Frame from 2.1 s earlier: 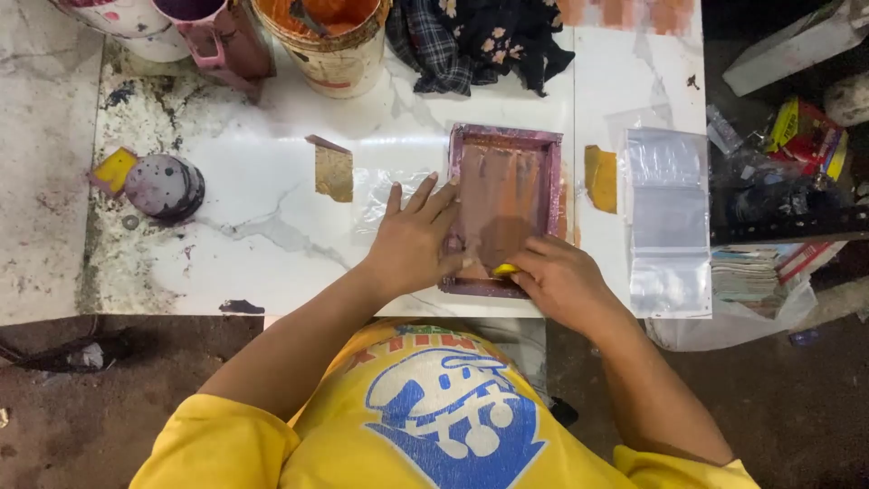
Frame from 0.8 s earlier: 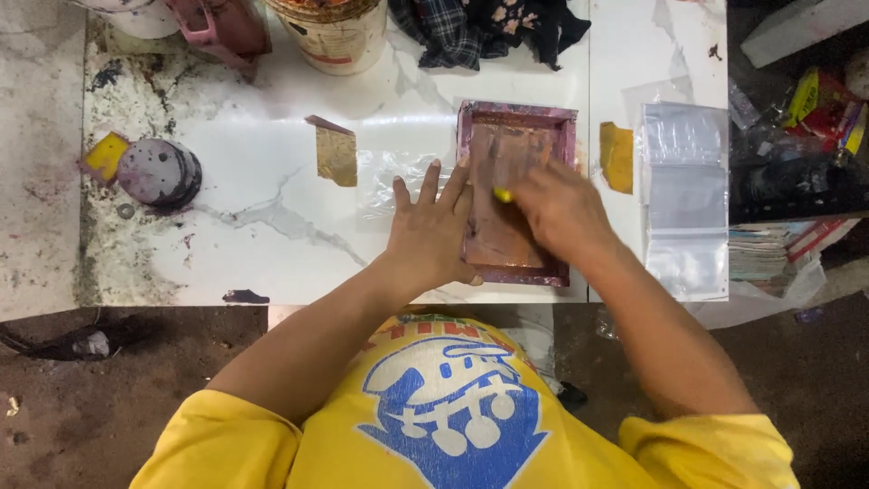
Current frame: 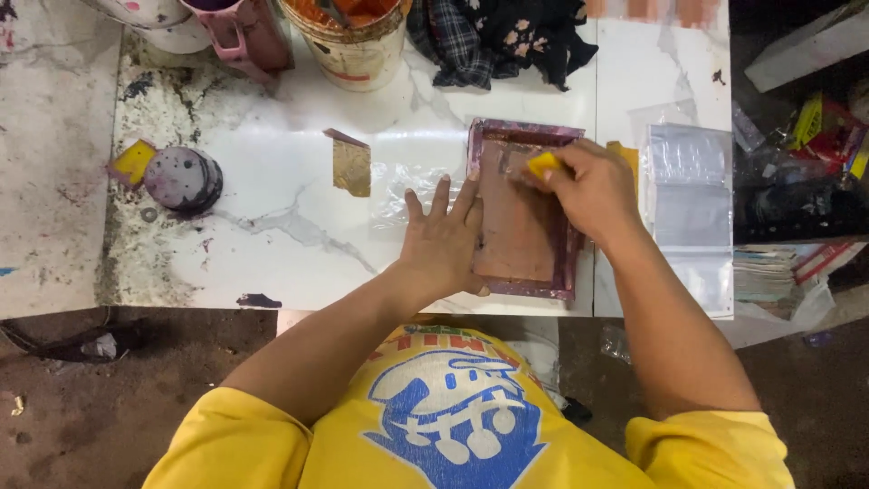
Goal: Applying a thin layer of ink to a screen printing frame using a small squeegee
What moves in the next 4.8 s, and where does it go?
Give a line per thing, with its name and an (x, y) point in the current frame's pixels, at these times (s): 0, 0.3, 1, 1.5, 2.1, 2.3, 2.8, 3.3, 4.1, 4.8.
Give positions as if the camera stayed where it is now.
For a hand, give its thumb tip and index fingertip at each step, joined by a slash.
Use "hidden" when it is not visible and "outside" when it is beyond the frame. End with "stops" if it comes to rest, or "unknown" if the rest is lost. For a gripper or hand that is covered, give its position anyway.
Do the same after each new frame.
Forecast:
small yellow squeegee: (543, 164) (541, 150) (527, 150) (515, 240) (513, 153) (503, 236) (527, 147) (514, 270) (536, 158) (529, 140)
right hand: (545, 172)/(547, 162) (541, 159)/(548, 157) (544, 155)/(536, 150) (533, 251)/(526, 247) (523, 158)/(521, 153) (520, 241)/(519, 242) (535, 155)/(538, 148) (525, 284)/(521, 278) (544, 166)/(548, 164) (537, 144)/(538, 144)

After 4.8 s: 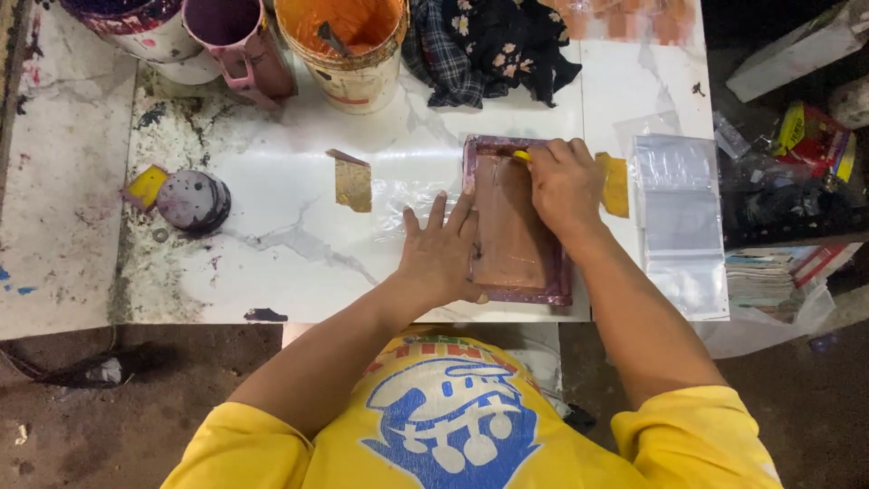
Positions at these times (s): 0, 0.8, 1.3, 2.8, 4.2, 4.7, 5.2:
small yellow squeegee: (521, 155) (522, 165) (497, 151) (527, 210) (503, 269) (528, 156) (514, 283)
right hand: (529, 158)/(530, 158) (531, 166)/(534, 173) (509, 149)/(509, 154) (535, 215)/(536, 213) (518, 275)/(520, 275) (539, 163)/(540, 158) (527, 296)/(526, 295)

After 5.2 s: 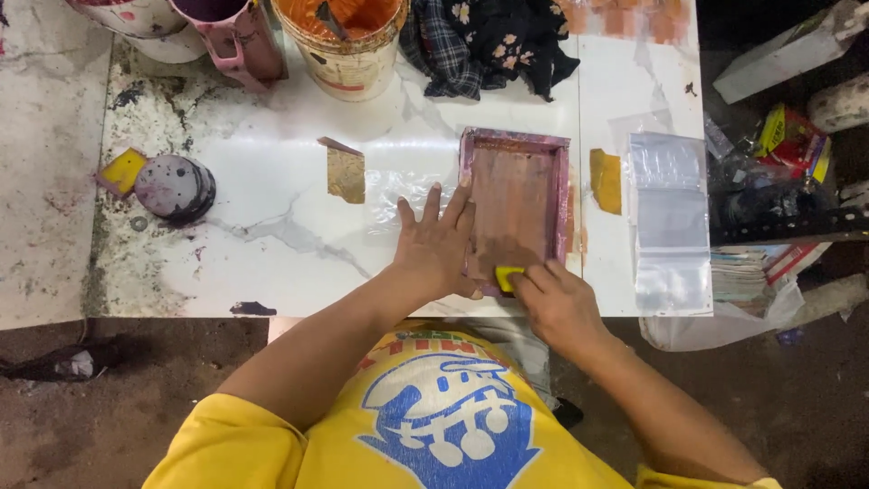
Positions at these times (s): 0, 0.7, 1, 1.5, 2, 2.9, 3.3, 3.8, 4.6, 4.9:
small yellow squeegee: (508, 277) (525, 190) (515, 277) (509, 160) (516, 222) (501, 281) (518, 149) (509, 258) (502, 285) (523, 159)
right hand: (521, 291)/(519, 290) (539, 196)/(543, 199) (530, 291)/(529, 291) (517, 165)/(518, 164) (531, 230)/(533, 231) (519, 280)/(525, 284) (524, 155)/(529, 153) (529, 259)/(528, 265) (520, 287)/(522, 292) (533, 168)/(533, 162)

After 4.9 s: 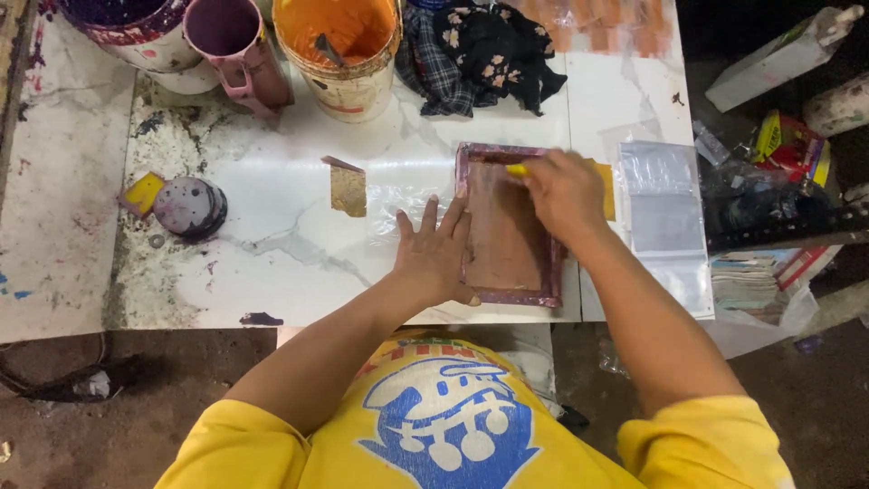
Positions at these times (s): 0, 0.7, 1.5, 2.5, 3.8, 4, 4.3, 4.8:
small yellow squeegee: (517, 170) (511, 247) (490, 288) (507, 291) (513, 168) (490, 173) (479, 262) (488, 288)
right hand: (527, 177)/(527, 172) (527, 249)/(527, 251) (506, 284)/(510, 292) (523, 305)/(523, 305) (524, 172)/(522, 168) (499, 177)/(497, 176) (492, 263)/(493, 267) (508, 281)/(507, 289)

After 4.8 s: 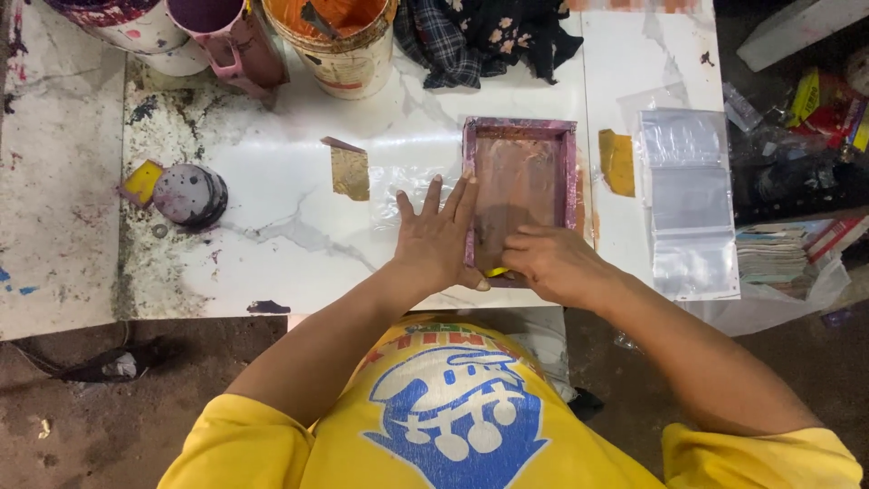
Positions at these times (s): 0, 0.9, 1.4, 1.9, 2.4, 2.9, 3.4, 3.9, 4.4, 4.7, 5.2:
small yellow squeegee: (497, 272) (536, 145) (516, 149) (526, 142) (519, 141) (514, 234) (519, 166) (505, 223) (535, 178) (527, 145) (519, 135)
right hand: (517, 263)/(517, 272) (541, 151)/(546, 149) (522, 158)/(524, 153) (533, 152)/(539, 147) (531, 146)/(529, 148) (523, 240)/(528, 247) (531, 176)/(536, 169) (518, 224)/(522, 231) (540, 187)/(549, 182) (529, 154)/(536, 153) (533, 143)/(533, 143)

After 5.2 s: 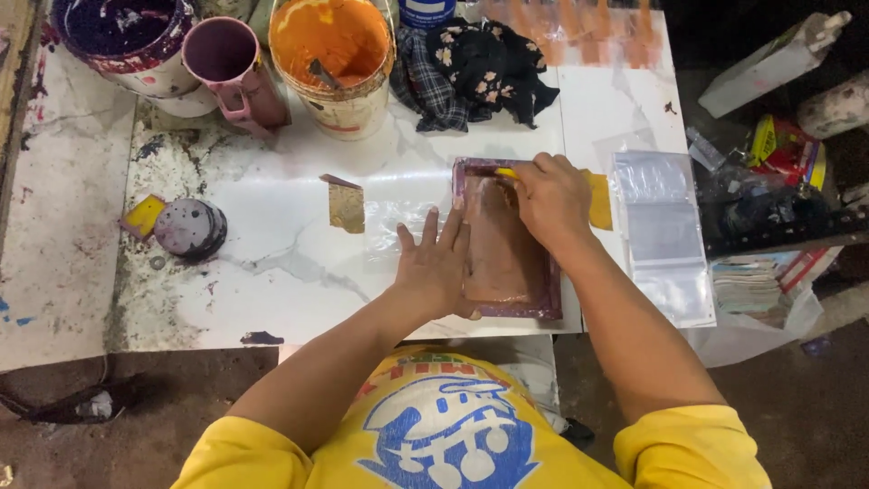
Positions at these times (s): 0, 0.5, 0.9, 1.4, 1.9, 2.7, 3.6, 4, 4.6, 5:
small yellow squeegee: (506, 173) (503, 289) (502, 196) (486, 284) (530, 212) (512, 187) (503, 289) (484, 175) (482, 299) (528, 208)
right hand: (519, 180)/(519, 180) (513, 304)/(516, 303) (511, 201)/(516, 197) (498, 291)/(507, 295) (532, 216)/(537, 210) (517, 196)/(526, 194) (523, 293)/(519, 296) (495, 180)/(495, 177) (499, 297)/(502, 305) (532, 211)/(535, 207)

